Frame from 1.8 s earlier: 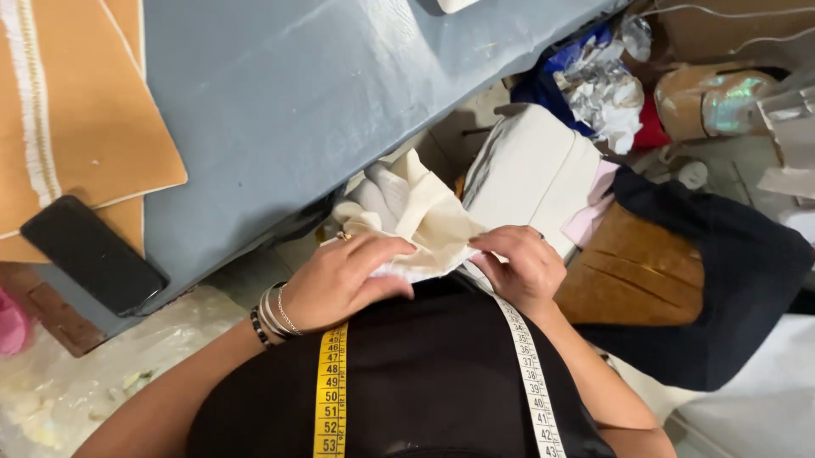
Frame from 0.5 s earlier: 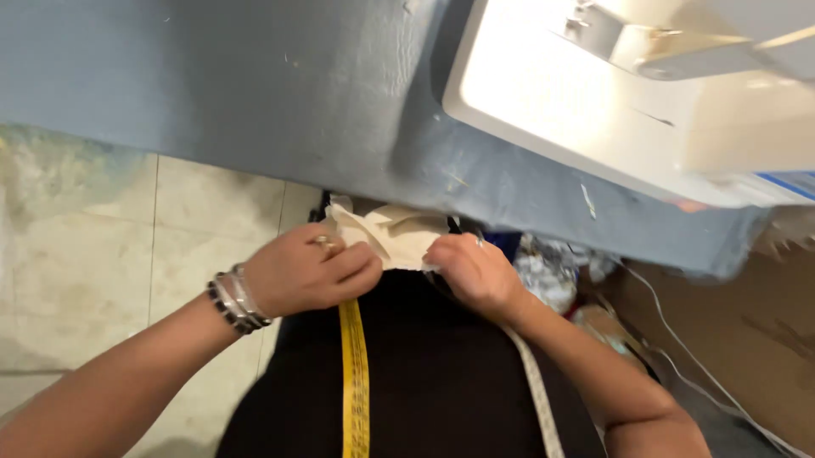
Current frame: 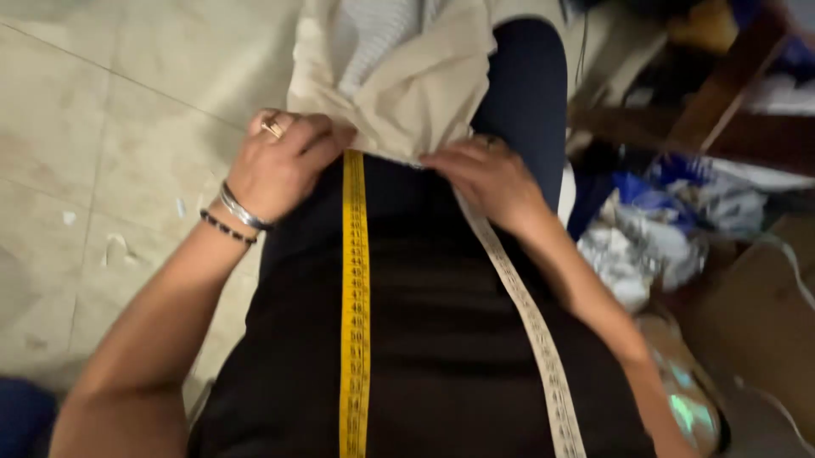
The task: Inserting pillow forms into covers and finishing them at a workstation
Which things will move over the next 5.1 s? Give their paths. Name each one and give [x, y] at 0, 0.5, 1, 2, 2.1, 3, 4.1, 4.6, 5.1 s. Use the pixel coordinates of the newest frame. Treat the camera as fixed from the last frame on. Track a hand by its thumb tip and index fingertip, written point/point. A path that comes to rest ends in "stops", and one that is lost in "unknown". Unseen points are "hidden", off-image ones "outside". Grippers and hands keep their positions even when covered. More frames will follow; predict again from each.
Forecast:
cream and white fabric cover: [392, 70] [381, 98] [371, 101] [377, 102] [377, 105] [386, 101] [442, 236] [465, 222] [452, 196]
left hand: [354, 165]/[345, 158] [352, 185]/[364, 175] [334, 204]/[338, 203] [329, 200]/[333, 205] [324, 202]/[327, 208] [367, 180]/[370, 174] [438, 309]/[440, 274] [470, 286]/[472, 272] [458, 276]/[473, 266]
right hand: [431, 227]/[422, 216] [388, 196]/[376, 192] [364, 204]/[360, 197] [361, 205]/[364, 194] [362, 204]/[364, 196] [370, 217]/[374, 203] [528, 300]/[543, 282] [520, 294]/[531, 282] [478, 288]/[483, 273]

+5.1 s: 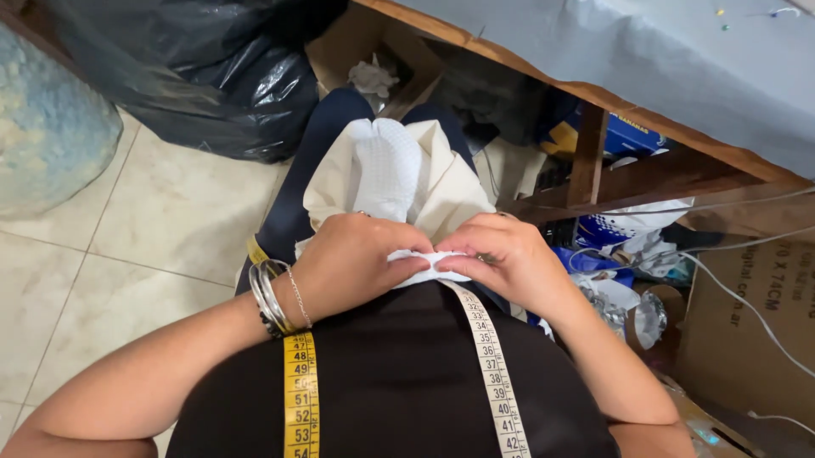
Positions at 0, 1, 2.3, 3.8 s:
cream and white fabric cover: [397, 193] [449, 195] [429, 211] [414, 223]
left hand: [419, 263]/[430, 252] [437, 150]/[489, 78] [476, 146]/[479, 138] [468, 173]/[481, 162]
right hand: [438, 265]/[438, 251] [472, 191]/[468, 194] [535, 139]/[541, 120] [508, 164]/[514, 164]

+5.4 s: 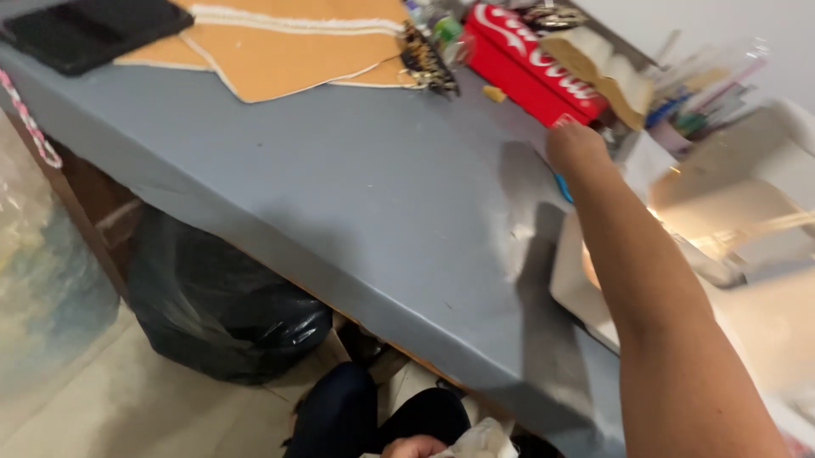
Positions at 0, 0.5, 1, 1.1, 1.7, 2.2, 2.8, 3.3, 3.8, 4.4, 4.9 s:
cream and white fabric cover: hidden hidden [433, 449] outside outside outside outside outside outside outside outside
blue-handled scissors: [559, 181] [560, 188] [508, 145] [511, 121] outside outside outside outside outside outside outside
right hand: [558, 145]/[556, 144] [562, 182]/[550, 176] [518, 173]/[526, 160] [505, 150]/[527, 135] outside outside outside outside outside outside outside

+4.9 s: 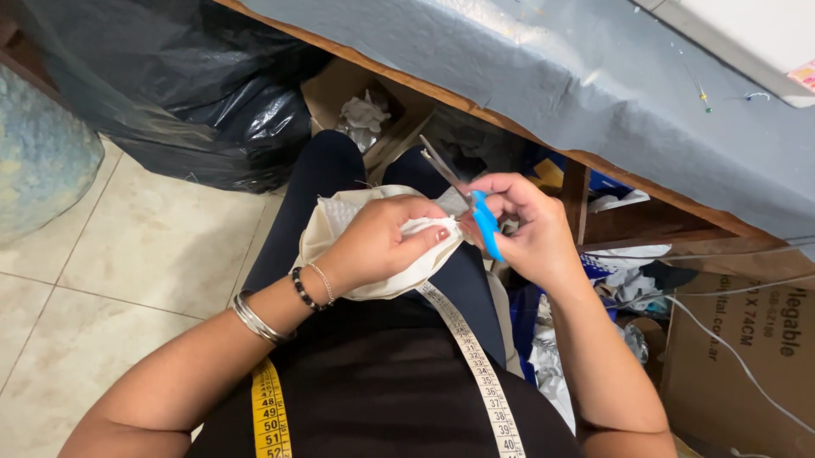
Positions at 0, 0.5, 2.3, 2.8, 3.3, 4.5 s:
cream and white fabric cover: [397, 239] [414, 231] [439, 236] [438, 234] [429, 228] [406, 236]
blue-handled scissors: [469, 201] [525, 112] hidden hidden hidden hidden
left hand: [443, 235]/[450, 220] [424, 219]/[430, 213] unknown
right hand: [460, 223]/[468, 189] [535, 184]/[566, 100] [510, 245]/[490, 219] [551, 238]/[517, 221] [484, 274]/[501, 259] [475, 239]/[479, 237]

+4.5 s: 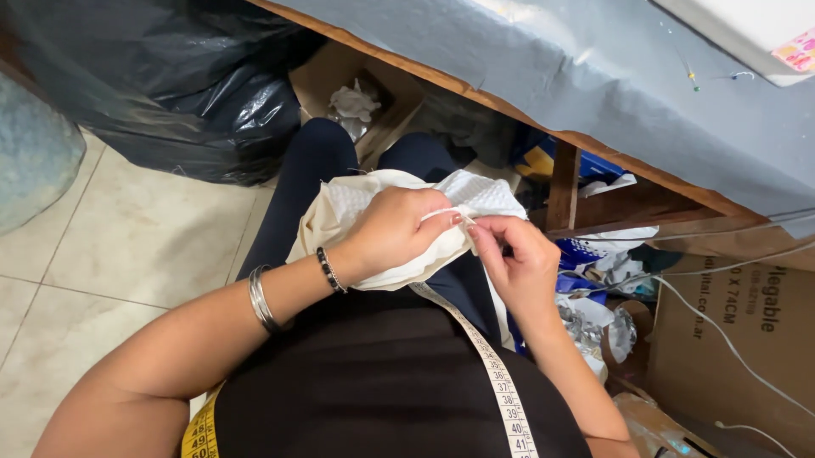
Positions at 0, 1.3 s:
left hand: [453, 220]/[455, 214] [444, 234]/[454, 225]
right hand: [470, 228]/[473, 225] [455, 233]/[454, 217]

